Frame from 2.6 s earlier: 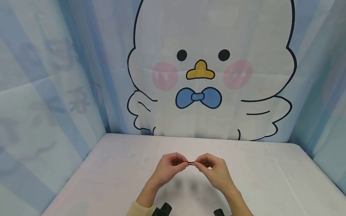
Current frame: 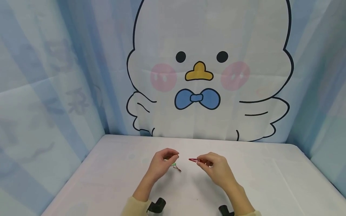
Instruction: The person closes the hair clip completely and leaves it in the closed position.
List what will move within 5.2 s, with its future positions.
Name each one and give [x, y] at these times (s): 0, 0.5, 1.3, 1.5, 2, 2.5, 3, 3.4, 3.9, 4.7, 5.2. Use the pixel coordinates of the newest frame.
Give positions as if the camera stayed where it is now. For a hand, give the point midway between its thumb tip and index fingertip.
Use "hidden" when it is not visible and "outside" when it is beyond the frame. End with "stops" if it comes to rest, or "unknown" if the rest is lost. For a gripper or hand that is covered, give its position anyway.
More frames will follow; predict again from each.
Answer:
red snap hair clip: [195, 160] [206, 161] [215, 168] [216, 170] [220, 176] [220, 180] [220, 180] [220, 180] [220, 180] [220, 180] hidden
green snap hair clip: [173, 164] [173, 164] [173, 164] [173, 164] [173, 164] [171, 164] [171, 165] [171, 160] [172, 156] [180, 159] [188, 161]
left hand: [179, 154] [170, 156] [168, 160] [168, 161] [168, 163] [168, 164] [168, 164] [168, 161] [169, 155] [176, 157] [184, 158]
right hand: [198, 162] [207, 163] [217, 169] [219, 171] [222, 176] [224, 179] [224, 178] [224, 171] [219, 165] [204, 159] [197, 159]

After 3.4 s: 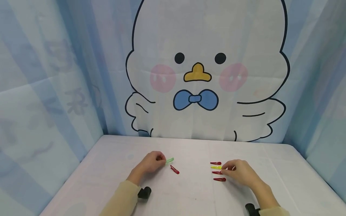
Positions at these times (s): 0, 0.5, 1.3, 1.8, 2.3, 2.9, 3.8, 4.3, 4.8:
green snap hair clip: [169, 160] [171, 156] [179, 160] [187, 161] [188, 163] stops
left hand: [167, 161] [168, 155] [175, 157] [183, 158] [185, 160] [185, 161] [186, 162] [186, 162] [185, 159]
right hand: [222, 171] [217, 165] [203, 159] [196, 159] [193, 163] stops

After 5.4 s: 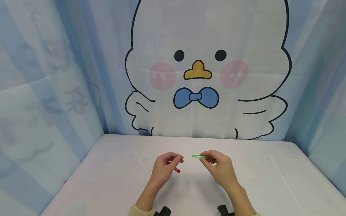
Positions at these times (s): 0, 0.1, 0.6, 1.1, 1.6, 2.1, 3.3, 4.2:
green snap hair clip: [199, 157] [201, 155] [212, 152] [218, 150] [216, 150] [214, 152] [216, 158] [219, 159]
left hand: [183, 157] [181, 156] [173, 152] [168, 150] [170, 156] [172, 159] [174, 166] [173, 163]
right hand: [202, 157] [204, 156] [214, 153] [219, 151] [217, 151] [216, 153] [219, 157] [221, 154]

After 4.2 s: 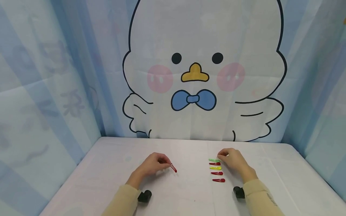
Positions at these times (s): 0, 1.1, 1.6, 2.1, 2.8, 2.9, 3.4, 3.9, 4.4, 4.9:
red snap hair clip: [173, 167] [177, 162] [180, 163] [182, 162] [184, 163] [185, 164] stops
left hand: [171, 165] [174, 160] [177, 161] [179, 160] [181, 162] stops
right hand: [219, 156] [205, 149] [200, 154] [194, 157] [189, 163] [188, 164] stops

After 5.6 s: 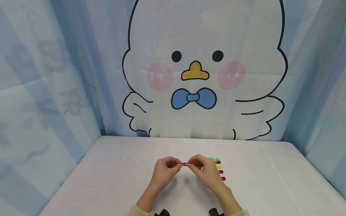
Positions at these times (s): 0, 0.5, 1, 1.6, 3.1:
red snap hair clip: [185, 164] [186, 163] [186, 163] [191, 160] [210, 164]
left hand: [182, 163] [183, 162] [183, 162] [180, 160] [161, 160]
right hand: [189, 164] [189, 164] [189, 164] [193, 161] [213, 165]

